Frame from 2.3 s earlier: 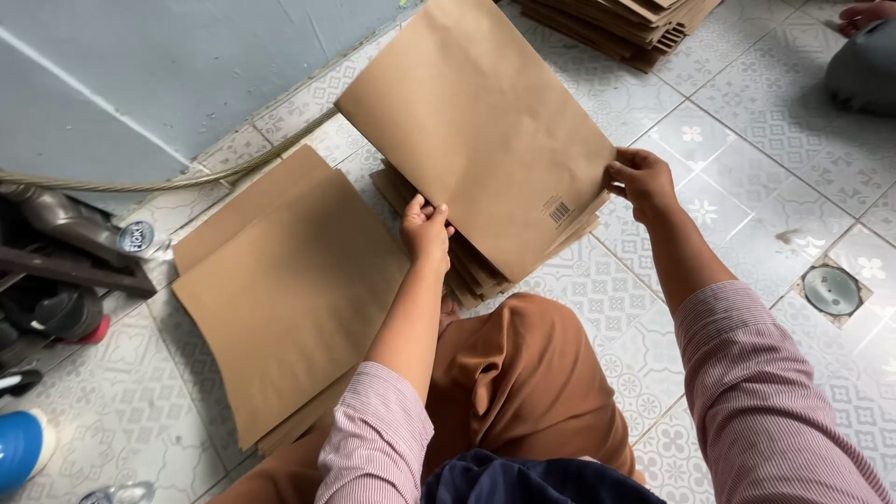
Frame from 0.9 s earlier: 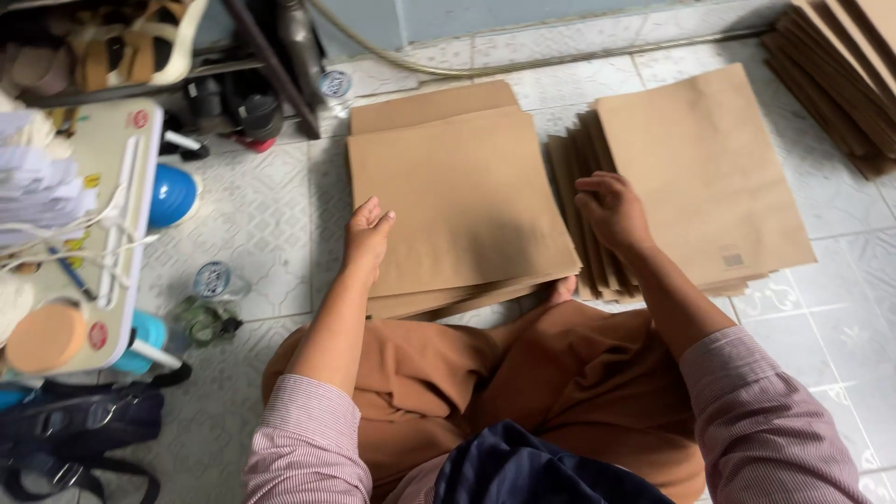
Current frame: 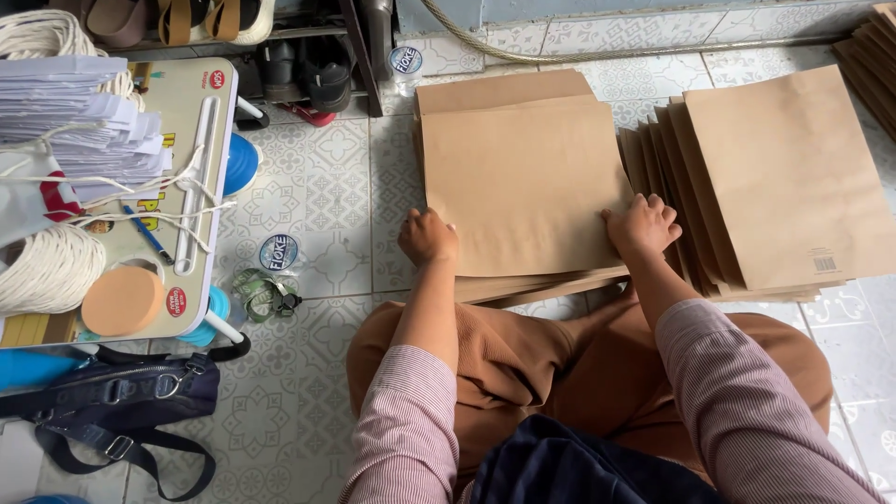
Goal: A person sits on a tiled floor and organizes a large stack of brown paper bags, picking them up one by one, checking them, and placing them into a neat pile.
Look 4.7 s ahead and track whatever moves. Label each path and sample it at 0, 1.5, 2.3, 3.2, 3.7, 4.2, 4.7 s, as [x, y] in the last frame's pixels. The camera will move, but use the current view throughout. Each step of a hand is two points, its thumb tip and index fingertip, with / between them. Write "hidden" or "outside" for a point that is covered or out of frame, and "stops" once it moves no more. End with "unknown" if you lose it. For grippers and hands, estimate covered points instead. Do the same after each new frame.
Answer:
brown paper bag with barcode: [525, 188] [539, 192] [533, 192] [555, 175] [551, 168] [546, 155] [546, 155]
left hand: [449, 226]/[433, 223] [451, 223]/[443, 219] [431, 194]/[432, 191] [459, 196]/[448, 180] [444, 213]/[445, 208] [431, 214]/[423, 208] [428, 214]/[421, 212]
right hand: [605, 210]/[634, 204] [637, 211]/[646, 195] [657, 192]/[653, 198] [680, 199]/[681, 203] [666, 201]/[662, 202] [653, 196]/[655, 203] [652, 196]/[652, 203]

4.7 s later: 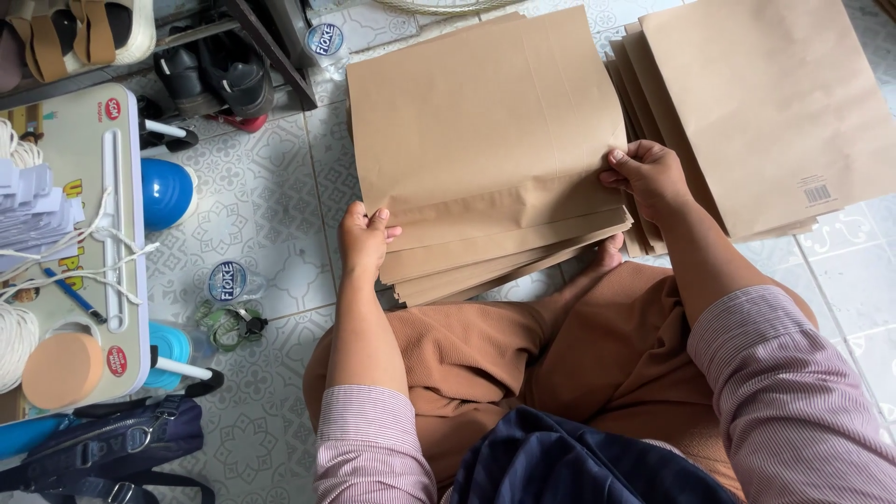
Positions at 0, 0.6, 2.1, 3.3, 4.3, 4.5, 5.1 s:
brown paper bag with barcode: [487, 126] [483, 126] [475, 123] [464, 125] [459, 134] stops
left hand: [378, 211]/[372, 208] [378, 202]/[380, 213] [378, 214]/[375, 231] [370, 216]/[367, 233] stops
right hand: [616, 149]/[619, 156] [609, 150]/[611, 164] [593, 157]/[607, 167] [587, 169]/[602, 151] [577, 161]/[585, 147] [581, 166]/[589, 155] [585, 170]/[589, 165]

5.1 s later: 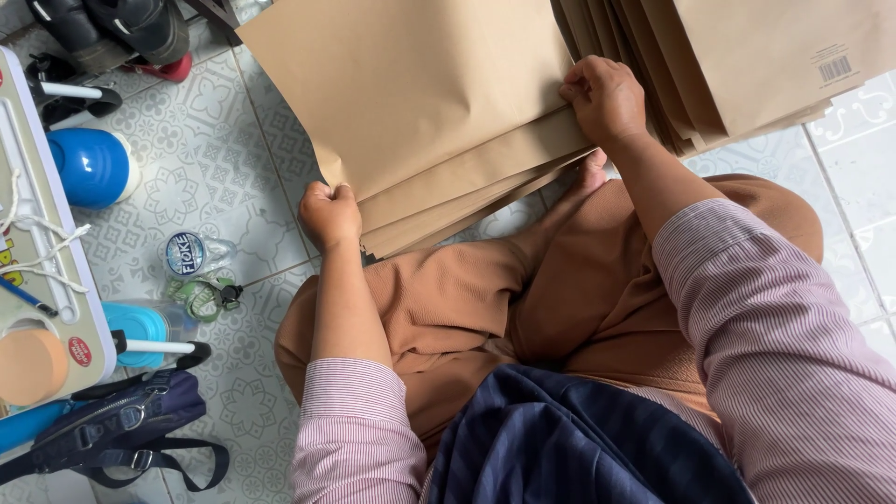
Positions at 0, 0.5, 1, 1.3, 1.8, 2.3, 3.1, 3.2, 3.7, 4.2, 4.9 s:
right hand: [569, 91]/[573, 85] [577, 89]/[578, 81] [589, 68]/[587, 53] [598, 54]/[603, 45] [580, 51]/[587, 55] [571, 63]/[577, 64] [570, 88]/[578, 84] [570, 86]/[578, 61] [510, 107]/[524, 68] [515, 109]/[525, 69] [457, 128]/[471, 86]

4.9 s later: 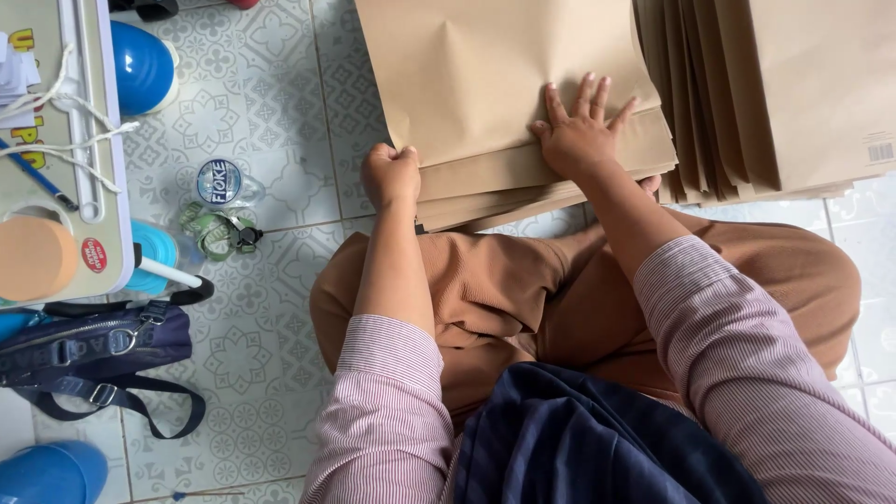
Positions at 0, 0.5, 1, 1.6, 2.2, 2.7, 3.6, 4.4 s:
left hand: [406, 153]/[406, 166] [409, 154]/[408, 166] [410, 152]/[401, 161] [409, 154]/[400, 171] [403, 172]/[392, 155] [471, 139]/[484, 123] [499, 144]/[491, 117] [506, 145]/[489, 116]
right hand: [534, 118]/[551, 83] [506, 125]/[524, 87] [506, 122]/[523, 89] [505, 122]/[521, 88] [507, 122]/[523, 90] [506, 124]/[525, 88] [628, 97]/[636, 70] [644, 102]/[650, 72]

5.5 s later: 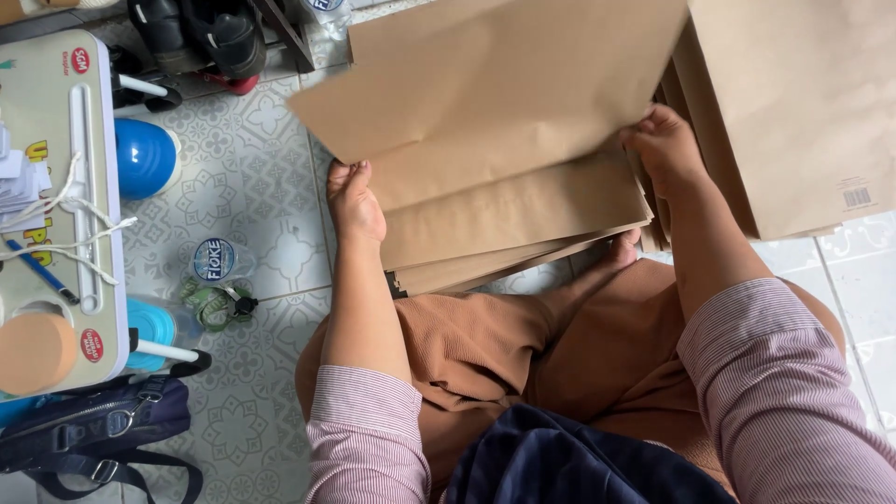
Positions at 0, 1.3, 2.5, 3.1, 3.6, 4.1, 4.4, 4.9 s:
brown paper bag with barcode: [497, 91] [511, 171] [506, 151] [498, 139] [499, 133] stops
left hand: [365, 160]/[355, 154] [393, 233]/[370, 212] [403, 220]/[389, 205] [389, 206]/[381, 209] [388, 210]/[382, 201] [385, 200]/[384, 188] [390, 192]/[385, 186] [383, 189]/[384, 196]
right hand: [618, 139]/[638, 123] [654, 156]/[664, 133] [634, 173]/[642, 171] [630, 161]/[635, 164] [632, 159]/[638, 159] [636, 153]/[636, 154] [635, 149]/[636, 141] [633, 143]/[642, 152]

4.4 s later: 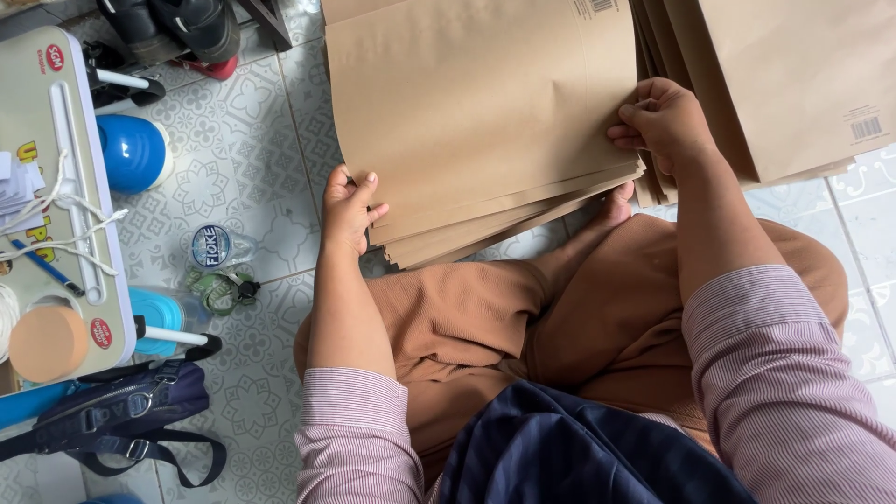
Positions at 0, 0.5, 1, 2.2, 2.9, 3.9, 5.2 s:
brown paper bag with barcode: [483, 94] [481, 100] [476, 96] [471, 92] [474, 99] [465, 100] [465, 96]
left hand: [372, 177]/[368, 171] [366, 174]/[367, 182] [362, 175]/[365, 185] [359, 176]/[359, 190] [369, 194]/[366, 216] [374, 195]/[376, 212] [370, 191]/[372, 205]
right hand: [624, 108]/[625, 98] [620, 101]/[631, 110] [619, 107]/[630, 115] [620, 107]/[629, 119] [614, 124]/[622, 129] [600, 126]/[615, 143] [601, 125]/[614, 145]

